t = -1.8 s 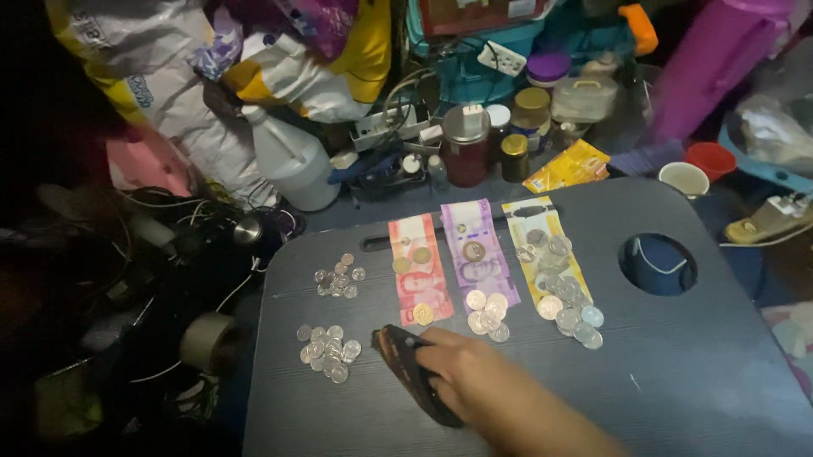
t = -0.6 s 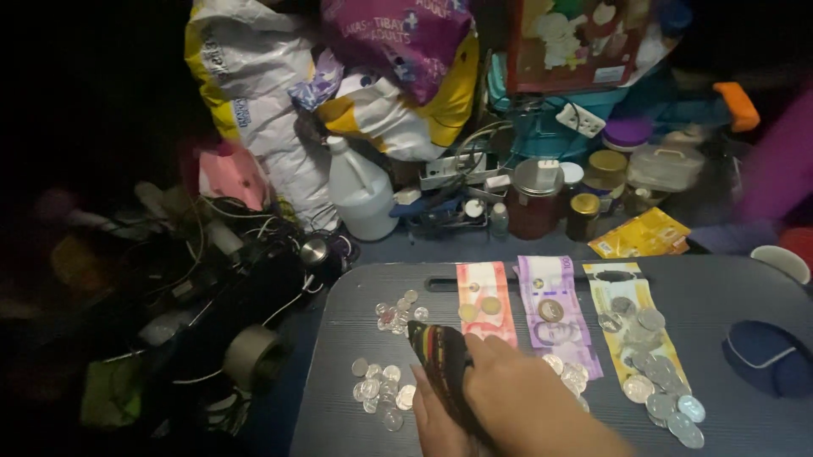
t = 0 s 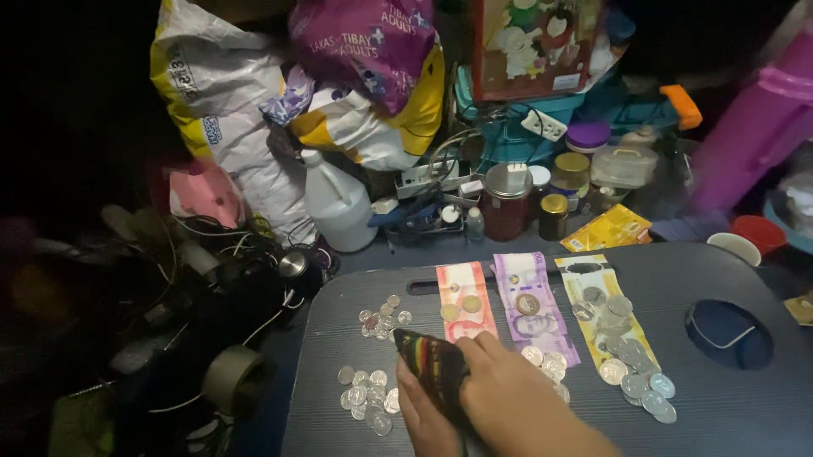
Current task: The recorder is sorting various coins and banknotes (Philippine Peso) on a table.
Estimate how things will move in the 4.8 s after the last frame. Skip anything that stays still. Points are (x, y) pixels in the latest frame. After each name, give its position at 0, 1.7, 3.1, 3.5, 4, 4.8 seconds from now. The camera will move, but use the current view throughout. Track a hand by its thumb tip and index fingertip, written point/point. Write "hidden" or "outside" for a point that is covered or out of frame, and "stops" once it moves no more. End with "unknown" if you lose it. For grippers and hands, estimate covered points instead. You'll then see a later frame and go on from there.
black striped coin purse: (434, 374) (450, 391) (441, 378) stops
silver coin: hidden (549, 326) (554, 365) (568, 342) (567, 363) (574, 384)
left hand: (400, 376)/(413, 345) (412, 416)/(439, 403) (418, 351)/(447, 349) (418, 353)/(447, 351) (423, 353)/(449, 349) (412, 361)/(442, 340)
right hand: (478, 396)/(472, 376) (564, 332)/(564, 317) (546, 358)/(552, 353) (571, 333)/(576, 332) (565, 364)/(565, 354) (464, 401)/(467, 387)

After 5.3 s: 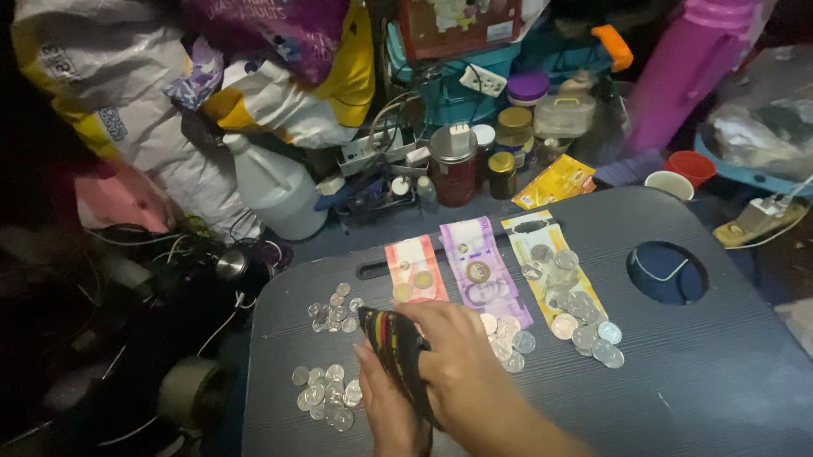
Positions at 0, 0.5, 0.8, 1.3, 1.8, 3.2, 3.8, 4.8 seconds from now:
black striped coin purse: (395, 357) (402, 363) (400, 361) (400, 360) (402, 360) (449, 395) (425, 363) (421, 364)
silver coin: hidden (489, 294) (485, 293) (474, 289) (480, 305) (360, 370) stops
left hand: (357, 348)/(394, 324) (352, 344)/(391, 322) (348, 343)/(386, 324) (351, 341)/(390, 322) (354, 343)/(392, 325) (402, 359)/(435, 333) (382, 348)/(411, 327) (379, 342)/(406, 316)
right hand: (414, 370)/(401, 352) (508, 283)/(492, 282) (505, 287)/(484, 280) (498, 301)/(483, 293) (490, 315)/(490, 293) (361, 361)/(359, 352) (447, 384)/(433, 361) (462, 339)/(452, 329)

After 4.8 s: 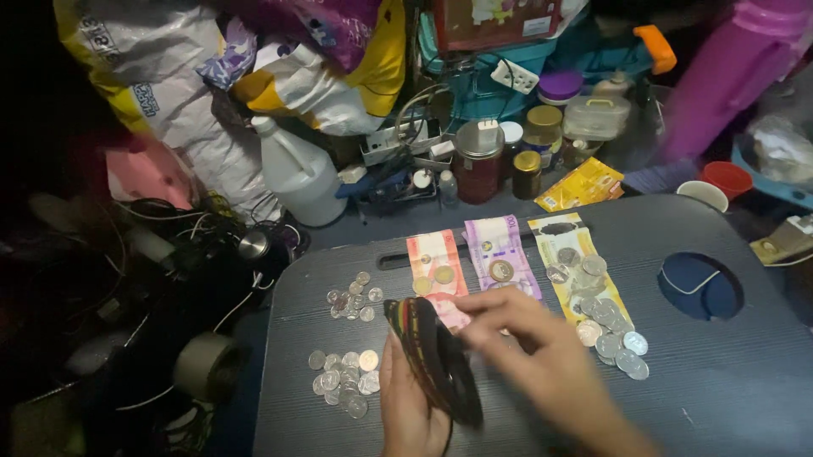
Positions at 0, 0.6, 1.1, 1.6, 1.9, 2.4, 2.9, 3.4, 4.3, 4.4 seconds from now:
black striped coin purse: (432, 359) (426, 356) (425, 356) (423, 356) (445, 383) (501, 400) (507, 396) (482, 379) (473, 391) (473, 390)
silver coin: hidden (480, 299) (480, 295) (482, 293) (470, 304) (379, 367) (517, 341) (655, 316) (610, 321) (610, 319)
left hand: (391, 334)/(419, 310) (384, 336)/(412, 315) (383, 335)/(411, 316) (383, 337)/(412, 320) (407, 333)/(435, 320) (447, 360)/(484, 340) (456, 359)/(486, 336) (441, 349)/(471, 336) stops
right hand: (478, 337)/(468, 326) (501, 297)/(483, 285) (503, 293)/(484, 279) (502, 291)/(485, 280) (481, 307)/(471, 297) (373, 376)/(375, 364) (473, 309)/(471, 295) (666, 312)/(664, 309) (621, 323)/(623, 322) (623, 314)/(628, 313)

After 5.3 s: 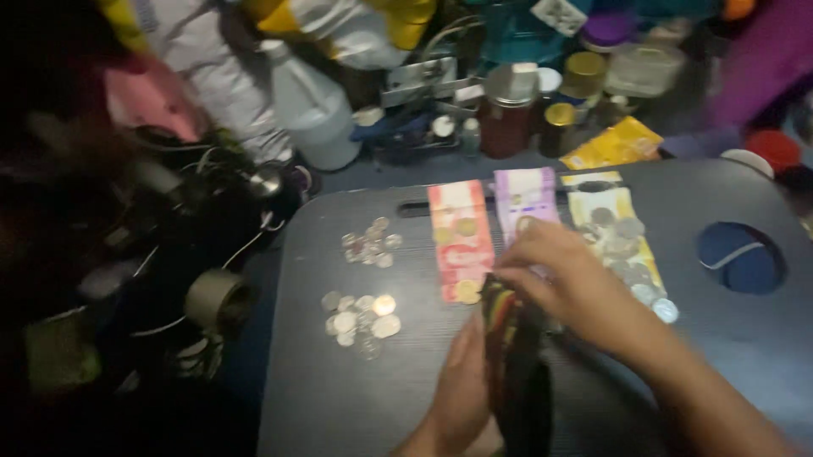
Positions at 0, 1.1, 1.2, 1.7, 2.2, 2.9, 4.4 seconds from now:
black striped coin purse: (516, 362) (499, 359) (475, 353) (452, 329) (448, 330) (450, 328) (399, 323)
silver coin: hidden (511, 241) (559, 244) (623, 261) (638, 313) stops
left hand: (468, 317)/(501, 306) (470, 312)/(511, 299) (462, 291)/(504, 285) (431, 297)/(460, 292) (424, 300)/(461, 294) (428, 300)/(464, 296) (374, 327)/(408, 317)
right hand: (505, 278)/(503, 267) (524, 240)/(510, 227) (576, 248)/(559, 232) (654, 271)/(635, 246) (655, 303)/(646, 298) (656, 295)/(657, 294) (463, 346)/(460, 318)

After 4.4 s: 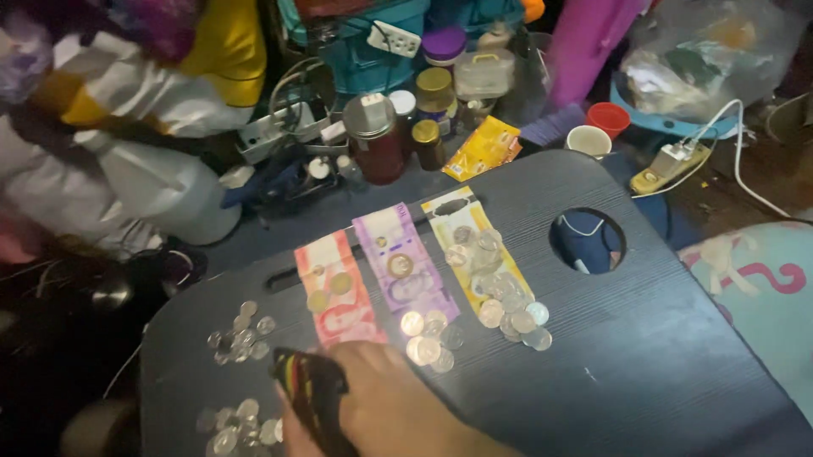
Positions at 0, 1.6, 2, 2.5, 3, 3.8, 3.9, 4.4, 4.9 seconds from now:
black striped coin purse: (314, 396) (324, 399) (337, 392) (340, 400) (328, 395) (399, 419) (394, 423) (356, 406) (353, 408)
small silver coin: hidden hidden (413, 344) (416, 342) (414, 335) (279, 352) (275, 351) (283, 342) (283, 342)
silver coin: hidden hidden hidden hidden hidden hidden hidden (506, 274) (521, 304)
left hand: (285, 411)/(323, 385) (314, 421)/(336, 406) (312, 370)/(332, 348) (376, 398)/(337, 359) (358, 390)/(323, 350) (345, 387)/(371, 349) (341, 389)/(365, 349) (322, 370)/(350, 362) (315, 381)/(348, 358)
right hand: (352, 427)/(346, 395) (372, 403)/(358, 394) (431, 350)/(412, 332) (438, 351)/(414, 332) (433, 331)/(413, 304) (276, 357)/(278, 341) (270, 359)/(271, 344) (516, 280)/(516, 267) (520, 313)/(533, 293)

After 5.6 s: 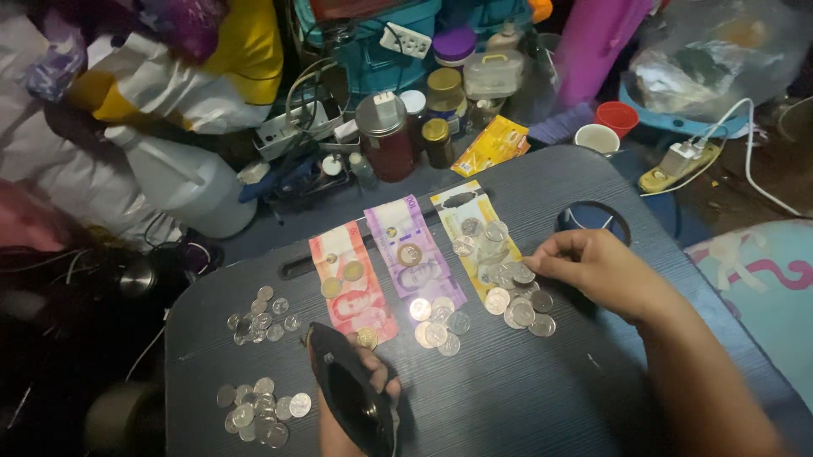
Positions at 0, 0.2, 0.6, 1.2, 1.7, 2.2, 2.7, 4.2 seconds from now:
black striped coin purse: (352, 390) (350, 387) (348, 388) (350, 384) (348, 370) (338, 383) (349, 378) (344, 365)
silver coin: (522, 273) (524, 274) (519, 277) (523, 290) stops
silver coin: hidden hidden hidden hidden hidden hidden (403, 314) (555, 283)
left hand: (324, 357)/(354, 342) (318, 358)/(352, 343) (311, 357)/(351, 341) (319, 353)/(352, 337) (307, 367)/(345, 330) (305, 374)/(347, 336) (298, 370)/(343, 342) (304, 360)/(340, 336)
right hand: (534, 268)/(533, 272) (533, 267)/(532, 271) (530, 272)/(530, 277) (524, 271)/(532, 272) (358, 395)/(364, 372) (349, 399)/(345, 378) (414, 304)/(403, 298) (566, 280)/(566, 276)

